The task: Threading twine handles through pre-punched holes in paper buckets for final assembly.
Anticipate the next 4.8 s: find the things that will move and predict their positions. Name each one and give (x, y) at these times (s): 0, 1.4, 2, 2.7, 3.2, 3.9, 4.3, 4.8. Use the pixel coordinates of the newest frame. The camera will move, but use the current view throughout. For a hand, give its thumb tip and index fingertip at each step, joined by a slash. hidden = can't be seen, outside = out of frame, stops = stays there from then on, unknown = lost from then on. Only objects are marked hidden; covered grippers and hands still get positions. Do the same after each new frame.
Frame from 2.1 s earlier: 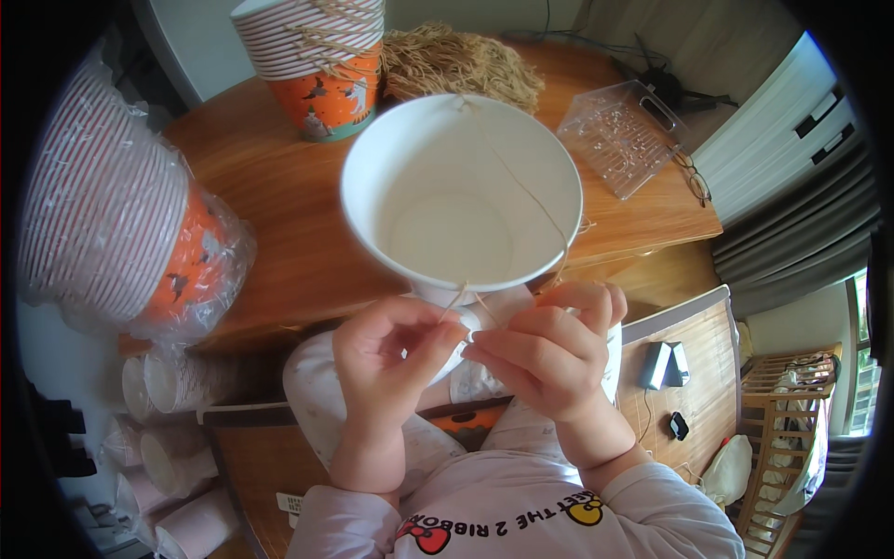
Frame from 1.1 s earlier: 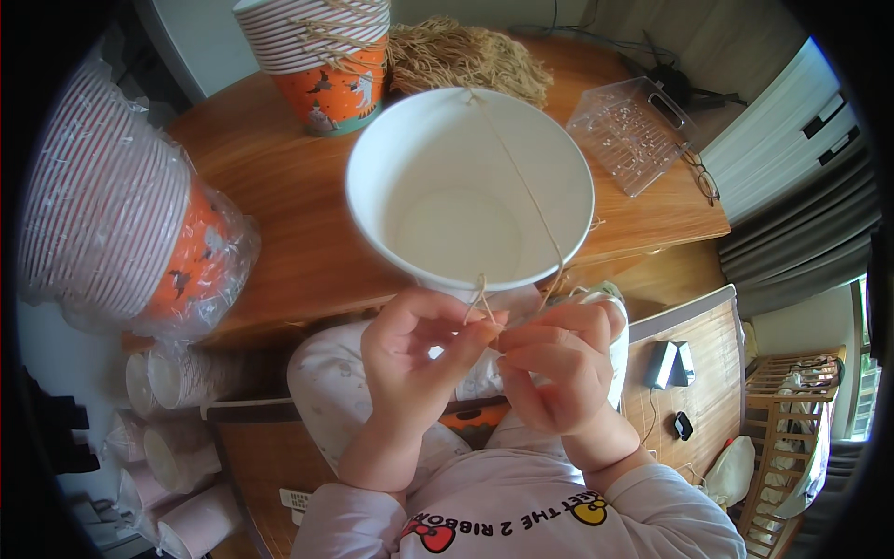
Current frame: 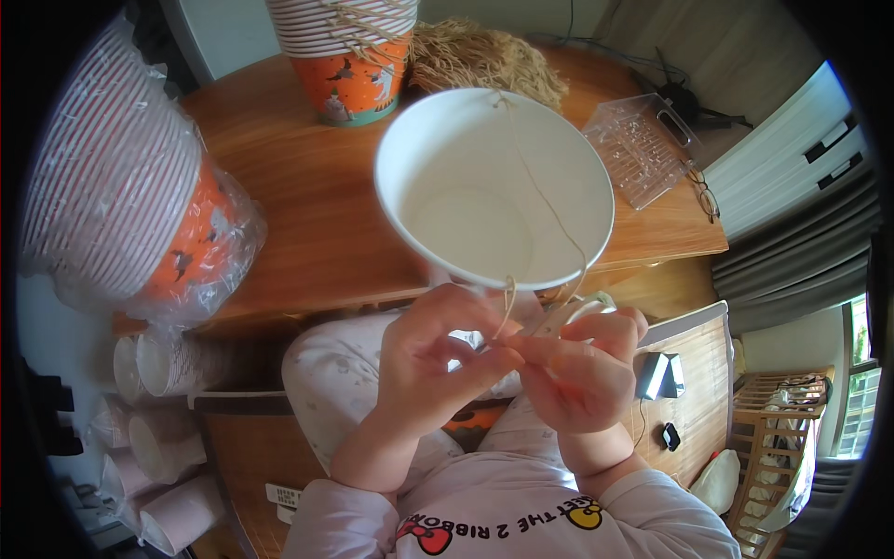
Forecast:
length of tan twine: (578, 252) (544, 233) (540, 237) stops
left hand: (509, 356)/(500, 317) (469, 329)/(465, 311) (467, 339)/(464, 317) (467, 341)/(471, 318) (470, 340)/(471, 314) (463, 343)/(468, 325) stops
right hand: (514, 355)/(520, 338) (513, 330)/(526, 350) (502, 331)/(520, 348) (498, 326)/(500, 304) (514, 318)/(553, 364) (496, 330)/(547, 353) (498, 331)/(549, 354) (509, 329)/(541, 354)

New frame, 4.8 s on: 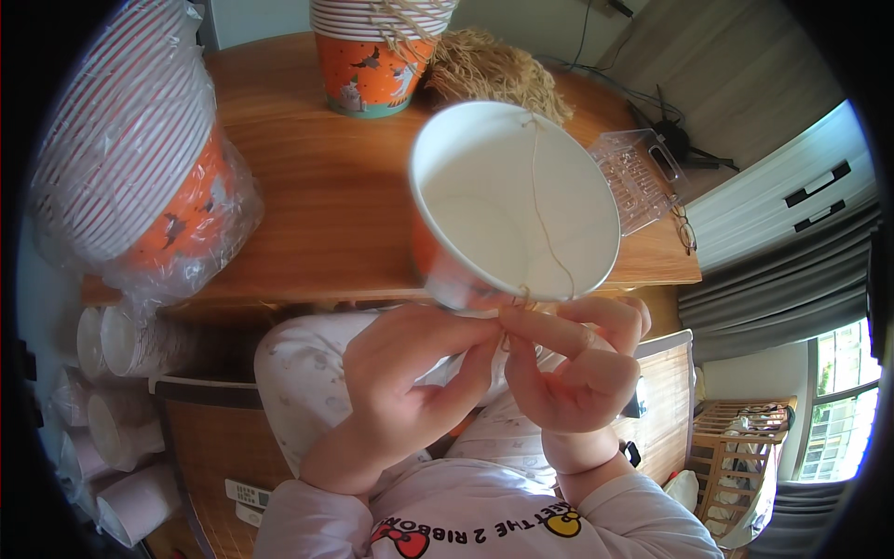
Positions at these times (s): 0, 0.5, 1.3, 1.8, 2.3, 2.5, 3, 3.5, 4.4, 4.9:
length of tan twine: (553, 254) (552, 255) (554, 261) (556, 266) (549, 269) (548, 268) (549, 269) (550, 270) (532, 278) (510, 286)
left hand: (470, 344)/(482, 331) (479, 345)/(490, 329) (481, 341)/(489, 323) (494, 339)/(506, 328) (488, 333)/(499, 314) (493, 331)/(494, 322) (497, 327)/(497, 316) (497, 325)/(494, 321) (488, 369)/(476, 345) (474, 340)/(473, 334)
right hand: (511, 335)/(548, 359) (510, 338)/(539, 360) (513, 344)/(543, 358) (508, 339)/(564, 344) (507, 334)/(563, 338) (502, 340)/(558, 346) (504, 330)/(551, 328) (500, 346)/(554, 342) (501, 355)/(540, 369) (503, 383)/(551, 394)

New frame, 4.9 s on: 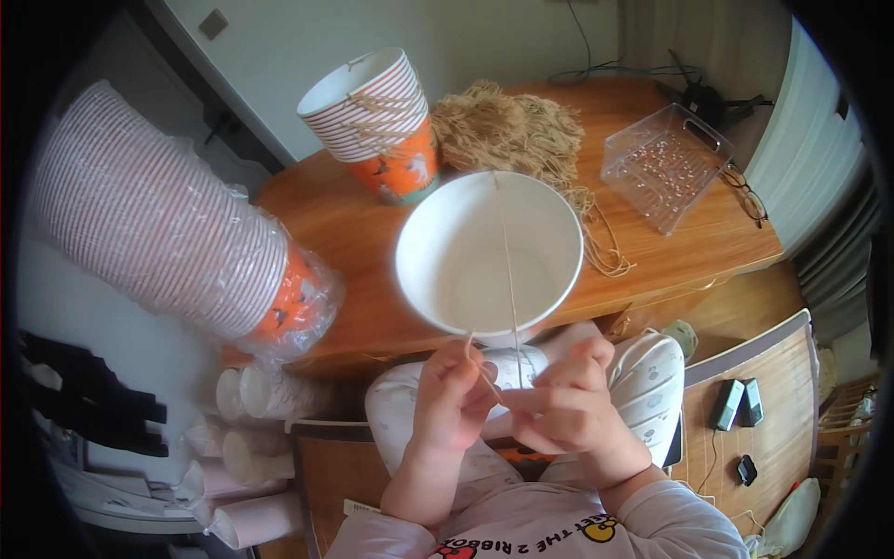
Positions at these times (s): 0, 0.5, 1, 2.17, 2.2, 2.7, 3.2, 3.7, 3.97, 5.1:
orange paper bucket with white interior: (489, 259) (468, 270) (409, 106) (346, 50) (342, 52) (343, 81) (343, 87) (322, 106) (323, 102) (344, 83)
length of tan twine: (513, 321) (511, 326) (424, 221) (342, 72) (341, 72) (353, 99) (355, 109) hidden hidden hidden
left hand: (472, 368)/(478, 363) (473, 360)/(430, 317) (355, 190)/(378, 163) (316, 72)/(307, 59) (314, 75)/(305, 62) (329, 108)/(319, 102) (335, 115)/(324, 117) (346, 76)/(341, 73) (356, 56)/(353, 61) unknown
right hand: (515, 403)/(534, 410) (536, 408)/(555, 410) (566, 346)/(582, 335) (590, 325)/(606, 315) (591, 323)/(607, 313) (589, 316)/(603, 307) (584, 310)/(597, 304) (581, 312)/(592, 307) (580, 314)/(591, 308) (570, 315)/(573, 310)

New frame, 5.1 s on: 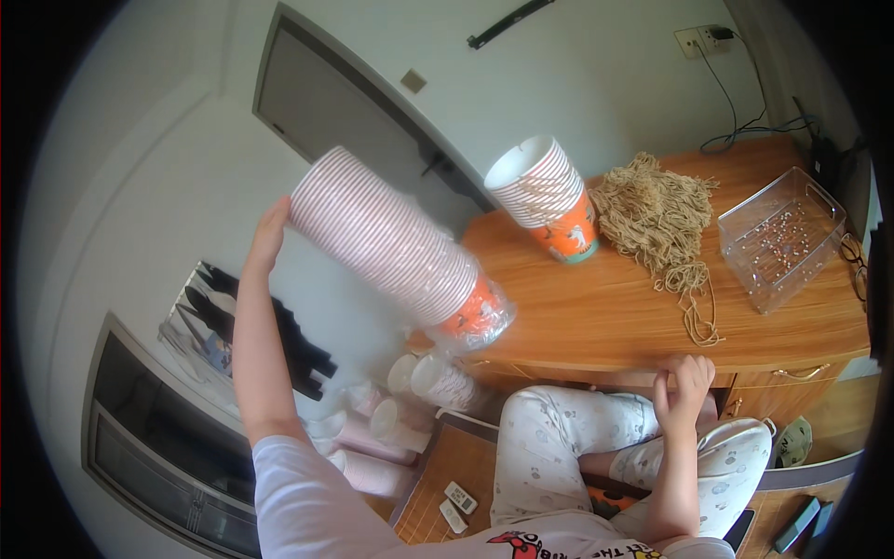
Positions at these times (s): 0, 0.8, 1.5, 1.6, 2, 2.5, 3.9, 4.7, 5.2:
orange paper bucket with white interior: (316, 180) (316, 180) (316, 180) (316, 180) (315, 181) (308, 173) (601, 295) (605, 287) (605, 287)
length of tan twine: hidden hidden hidden hidden hidden hidden (703, 324) (711, 332) (763, 361)
clear plastic sleeve: (434, 281) (422, 281) (457, 295) stops
left hand: (284, 199)/(288, 197) (370, 245)/(322, 249) (344, 300)/(320, 296) (301, 256)/(269, 251) (297, 175)/(312, 180) (307, 184)/(307, 185) (563, 339)/(568, 323) (689, 368)/(706, 316) (714, 323)/(708, 281)
right hand: (665, 374)/(665, 369) (666, 376)/(667, 373) (664, 377)/(663, 373) (667, 376)/(666, 374) (664, 379)/(665, 373) (663, 378)/(665, 373) (709, 362)/(725, 341) (720, 357)/(725, 353) (814, 401)/(817, 385)

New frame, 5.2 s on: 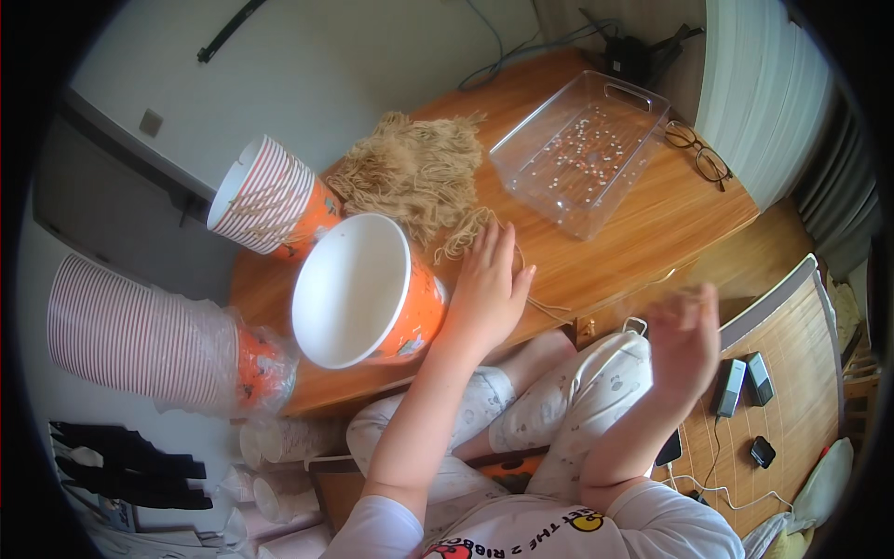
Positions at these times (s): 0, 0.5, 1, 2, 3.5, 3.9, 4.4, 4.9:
length of tan twine: (615, 295) (619, 335) (472, 416) (486, 434) (395, 399) (369, 390) (370, 386) (374, 382)
left hand: (529, 267)/(504, 224) (569, 365)/(583, 326) (469, 419)/(466, 400) (480, 443)/(511, 389) (421, 423)/(419, 426) (385, 392)/(388, 400) (388, 394)/(381, 405) (396, 391)/(383, 396)
right hand: (704, 311)/(700, 292) (655, 360)/(663, 353) (486, 438)/(486, 430) (537, 430)/(526, 424) (424, 417)/(391, 411) (428, 339)/(387, 311) (404, 367)/(365, 355) (405, 364)/(367, 354)

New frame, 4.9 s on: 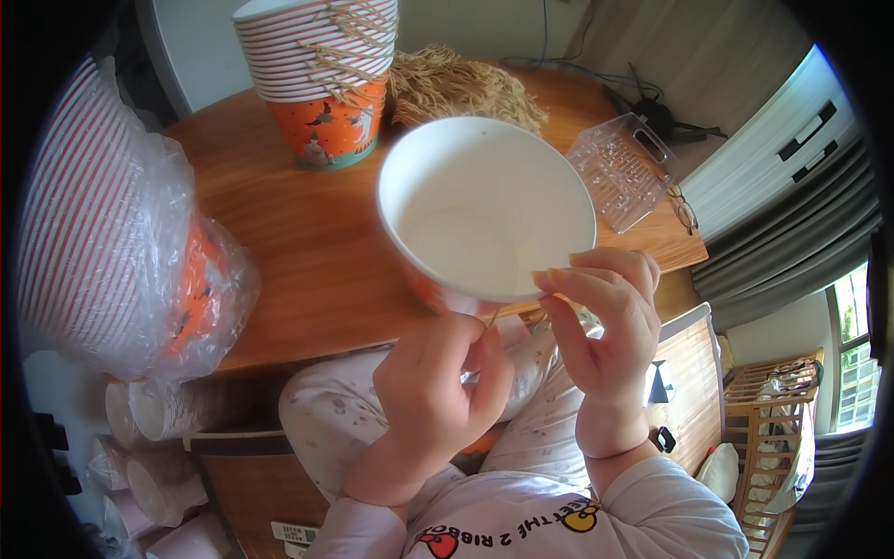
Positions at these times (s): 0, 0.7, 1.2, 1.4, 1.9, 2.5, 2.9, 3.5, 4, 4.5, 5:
length of tan twine: (493, 319) (504, 299) (505, 290) (511, 315) (494, 308) (493, 311) (500, 319) (506, 312) (496, 309) (482, 327) (482, 317)
left hand: (490, 336)/(482, 342) (498, 320)/(489, 323) (509, 324)/(488, 317) (488, 344)/(496, 338) (497, 327)/(496, 319) (497, 323)/(496, 312) (502, 326)/(496, 314) (507, 340)/(501, 317) (492, 340)/(486, 312) (468, 332)/(467, 319) (464, 327)/(456, 317)
right hand: (543, 297)/(550, 273) (548, 299)/(543, 265) (545, 294)/(531, 256) (539, 404)/(535, 396) (478, 373)/(499, 334) (489, 356)/(495, 341) (494, 387)/(497, 375) (515, 349)/(549, 333) (507, 343)/(537, 323) (481, 325)/(500, 301) (487, 330)/(479, 314)

